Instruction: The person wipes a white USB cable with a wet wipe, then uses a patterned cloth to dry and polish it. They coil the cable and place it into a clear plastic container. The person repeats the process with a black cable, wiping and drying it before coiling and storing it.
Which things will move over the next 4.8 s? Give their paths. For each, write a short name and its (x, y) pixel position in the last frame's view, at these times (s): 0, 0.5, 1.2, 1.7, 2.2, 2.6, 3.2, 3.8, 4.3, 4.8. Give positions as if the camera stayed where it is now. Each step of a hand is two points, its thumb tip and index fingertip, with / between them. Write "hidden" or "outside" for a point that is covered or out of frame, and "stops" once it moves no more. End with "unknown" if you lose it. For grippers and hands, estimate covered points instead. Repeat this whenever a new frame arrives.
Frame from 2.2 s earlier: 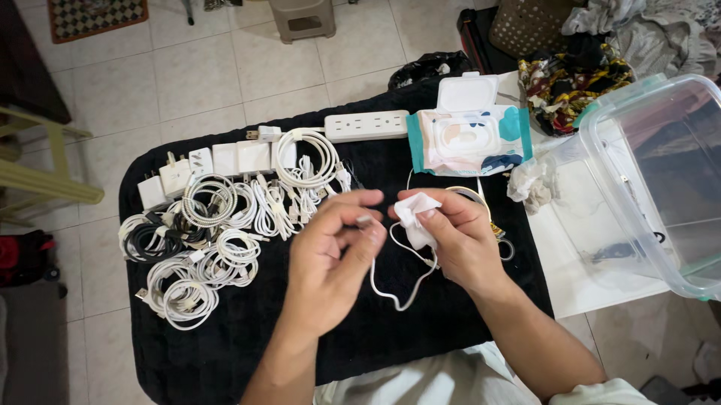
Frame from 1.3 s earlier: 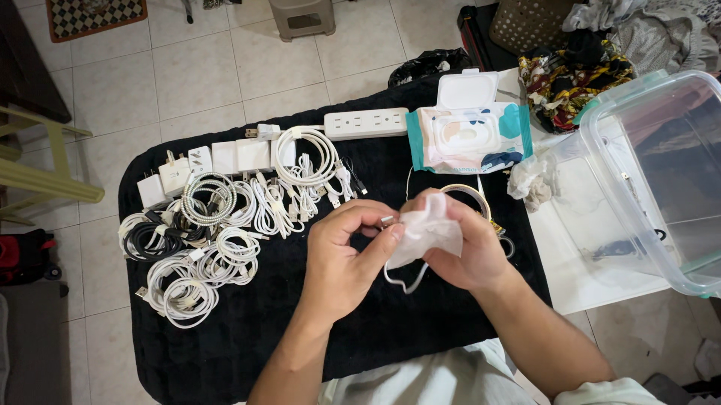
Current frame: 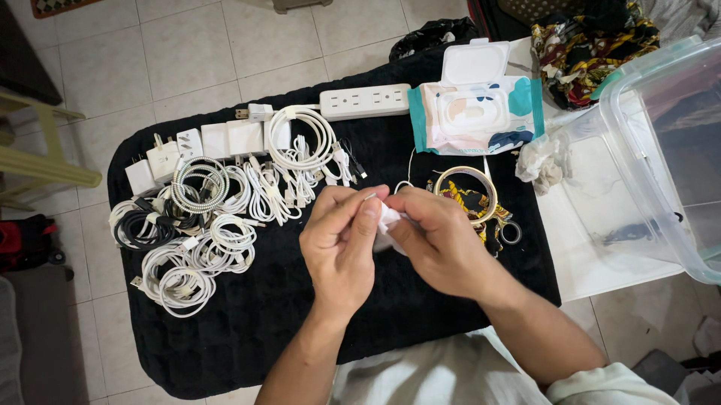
white USB cable: (376, 202) (395, 268) (355, 226) (383, 260) (331, 238) (401, 233) (380, 229) (368, 232) (421, 225) (389, 219)
white wet wipe: (389, 223) (393, 222) (408, 263) (384, 211) (440, 254) (430, 245) (453, 186) (481, 200) (447, 233) (454, 178)
left hand: (375, 204)/(381, 189) (377, 208)/(380, 194) (269, 177)/(288, 176) (366, 169)/(375, 163) (90, 197)/(121, 207) (408, 240)/(406, 236) (376, 234)/(375, 241) (310, 257)/(315, 261) (411, 222)/(402, 240) (420, 233)/(416, 228)
right hand: (389, 221)/(385, 215) (395, 223)/(396, 216) (409, 253)/(404, 263) (380, 193)/(373, 199) (436, 238)/(437, 261) (426, 240)/(423, 241) (466, 182)/(433, 170) (483, 191)/(463, 195) (453, 231)/(446, 225) (467, 167)/(445, 167)

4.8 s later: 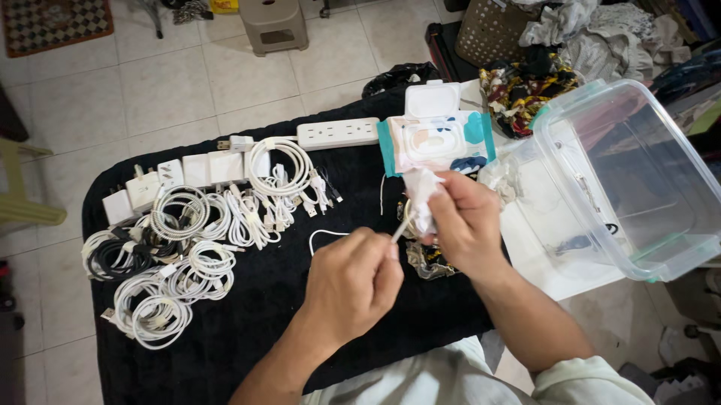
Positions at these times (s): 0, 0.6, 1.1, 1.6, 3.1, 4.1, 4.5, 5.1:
white USB cable: (366, 236) (319, 236) (321, 234) (323, 231) (341, 230) (354, 230) (384, 264) (378, 278)
white wet wipe: (422, 199) (399, 226) (403, 219) (398, 216) (413, 224) (447, 204) (448, 222) (442, 165)
left hand: (394, 246)/(391, 243) (387, 241)/(383, 237) (390, 237)/(388, 219) (379, 232)/(378, 213) (392, 242)/(392, 216) (392, 238)/(390, 232) (388, 233)/(397, 258) (378, 234)/(385, 257)
right hand: (433, 190)/(414, 190) (405, 213)/(404, 216) (405, 216)/(396, 218) (397, 221)/(392, 213) (420, 218)/(414, 209) (463, 191)/(428, 197) (455, 218)/(435, 190) (442, 172)/(434, 160)

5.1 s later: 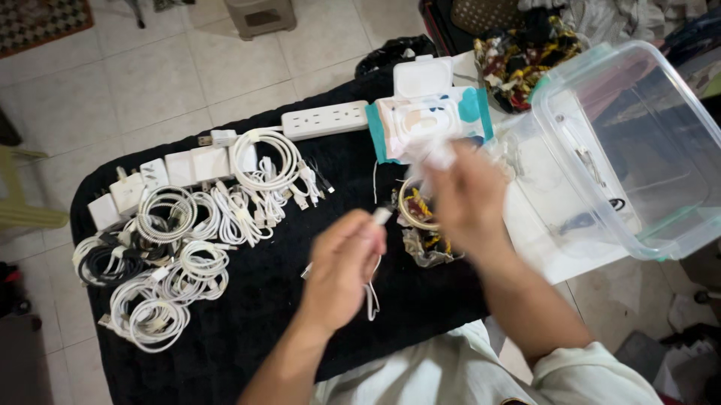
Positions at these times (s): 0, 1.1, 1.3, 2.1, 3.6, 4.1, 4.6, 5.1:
white USB cable: (371, 276) (353, 274) (349, 277) (366, 237) (349, 238) (328, 247) (342, 266) (343, 267)
white wet wipe: (431, 154) (451, 186) stops
black and gold patterned cloth: (428, 236) (423, 247) (436, 245) (346, 212) (347, 213) (388, 226) (389, 201) (383, 215)
left hand: (368, 230)/(377, 254) (325, 222)/(343, 221) (331, 223)/(349, 224) (360, 240)/(356, 250) (341, 230)/(345, 239) (361, 239)/(343, 231) (364, 229)/(351, 222) (380, 236)/(366, 197)
right hand: (432, 162)/(422, 149) (446, 248)/(437, 233) (468, 220)/(449, 191) (376, 193)/(366, 213) (387, 213)/(366, 194) (426, 185)/(423, 167) (468, 145)/(470, 131) (422, 195)/(417, 186)

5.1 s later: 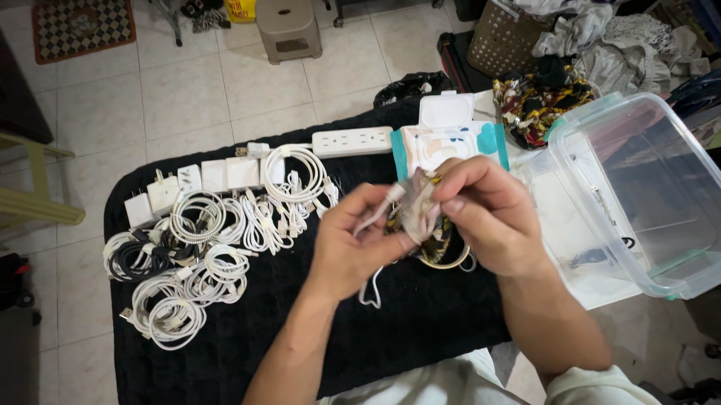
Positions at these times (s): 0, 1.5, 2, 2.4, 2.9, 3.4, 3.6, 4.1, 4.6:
white USB cable: (372, 264) (351, 244) (306, 280) (312, 296) (325, 273) (307, 315) (324, 307) (314, 241) (327, 237)
black and gold patterned cloth: (422, 214) (402, 223) (370, 218) (388, 267) (384, 267) (354, 278) (434, 283) (364, 219) (398, 276)
left hand: (409, 237)/(398, 201) (326, 194)/(310, 186) (279, 265)/(267, 259) (331, 293)/(309, 302) (335, 283)/(328, 276) (315, 287)/(312, 273) (319, 278)/(310, 275) (369, 259)/(370, 252) (383, 248)/(378, 246)
right hand: (452, 202)/(449, 193) (447, 231)/(427, 213) (472, 237)/(467, 225) (450, 266)/(453, 256) (424, 254)/(426, 247) (445, 273)/(446, 265) (497, 234)/(475, 245) (388, 259)/(391, 219) (402, 225)/(387, 224)

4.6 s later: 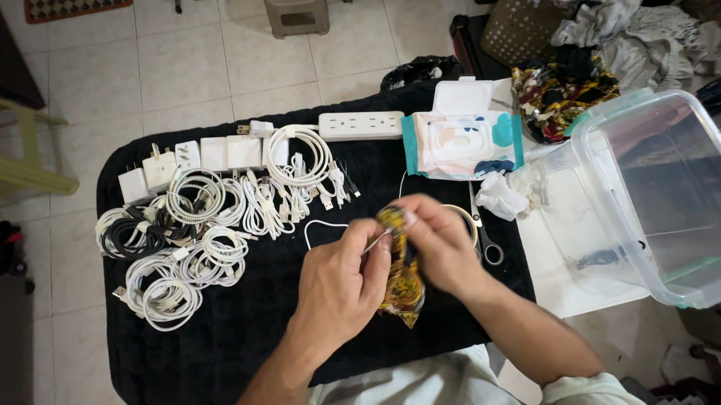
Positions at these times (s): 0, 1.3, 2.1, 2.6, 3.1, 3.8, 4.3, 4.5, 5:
white USB cable: (329, 225) (330, 217) (328, 216) (325, 217) (323, 215) (378, 253) (363, 242) (358, 238) (367, 232)
black and gold patterned cloth: (400, 268) (403, 234) (403, 226) (405, 226) (399, 204) (398, 221) (376, 257) (386, 270) (390, 278)
left hand: (387, 240)/(381, 237) (397, 233)/(392, 231) (393, 223)/(390, 219) (398, 220)/(397, 224) (398, 215)/(389, 189) (373, 192)/(360, 220) (370, 226)/(356, 253) (333, 224)/(326, 252) (371, 244)/(352, 260)
right hand: (407, 216)/(391, 213) (407, 224)/(400, 220) (413, 212)/(404, 211) (413, 199)/(410, 208) (406, 211)/(380, 205) (425, 194)/(396, 196) (386, 244)/(386, 240) (396, 260)/(397, 263) (401, 267)/(404, 269)

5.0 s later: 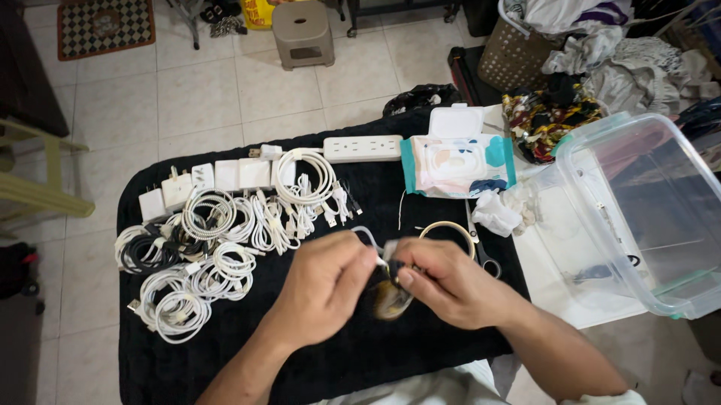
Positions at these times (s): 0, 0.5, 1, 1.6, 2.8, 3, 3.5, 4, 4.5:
white USB cable: (370, 242) (385, 248) (331, 237) (401, 289) (363, 225) (322, 232) (338, 239) (398, 252) (359, 246)
black and gold patterned cloth: (391, 287) (399, 271) (398, 275) (403, 196) (420, 282) (420, 280) (434, 271) (434, 247) (422, 241)
left hand: (373, 251)/(354, 267) (374, 244)/(357, 256) (257, 214)/(263, 228) (397, 202)/(389, 230) (283, 196)/(299, 201) (182, 189)/(205, 210) (422, 252)/(413, 256) (376, 243)/(351, 264) (312, 236)/(304, 267)
right hand: (402, 276)/(405, 278) (408, 257)/(401, 255) (434, 269)/(433, 269) (411, 222)/(406, 211) (427, 251)/(425, 256) (446, 266)/(435, 268) (441, 258)/(434, 249) (456, 223)/(435, 227) (450, 240)/(458, 244)

